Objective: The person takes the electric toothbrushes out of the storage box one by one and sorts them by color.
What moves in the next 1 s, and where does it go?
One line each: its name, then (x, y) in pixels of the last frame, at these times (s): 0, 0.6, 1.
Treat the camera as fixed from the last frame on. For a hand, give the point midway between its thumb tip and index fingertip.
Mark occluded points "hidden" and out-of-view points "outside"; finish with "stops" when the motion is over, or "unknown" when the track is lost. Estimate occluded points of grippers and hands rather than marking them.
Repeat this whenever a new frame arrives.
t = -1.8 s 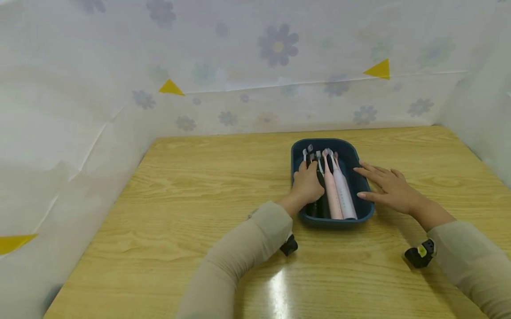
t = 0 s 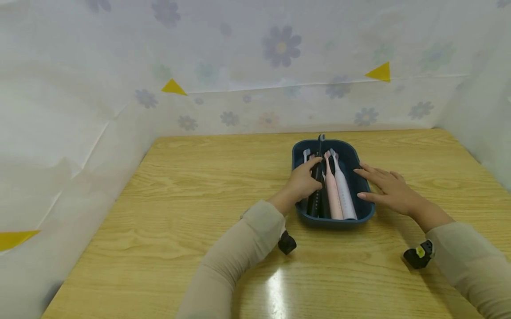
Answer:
black electric toothbrush: (316, 177) (312, 173) (303, 164)
left hand: (325, 171) (319, 165) (309, 155)

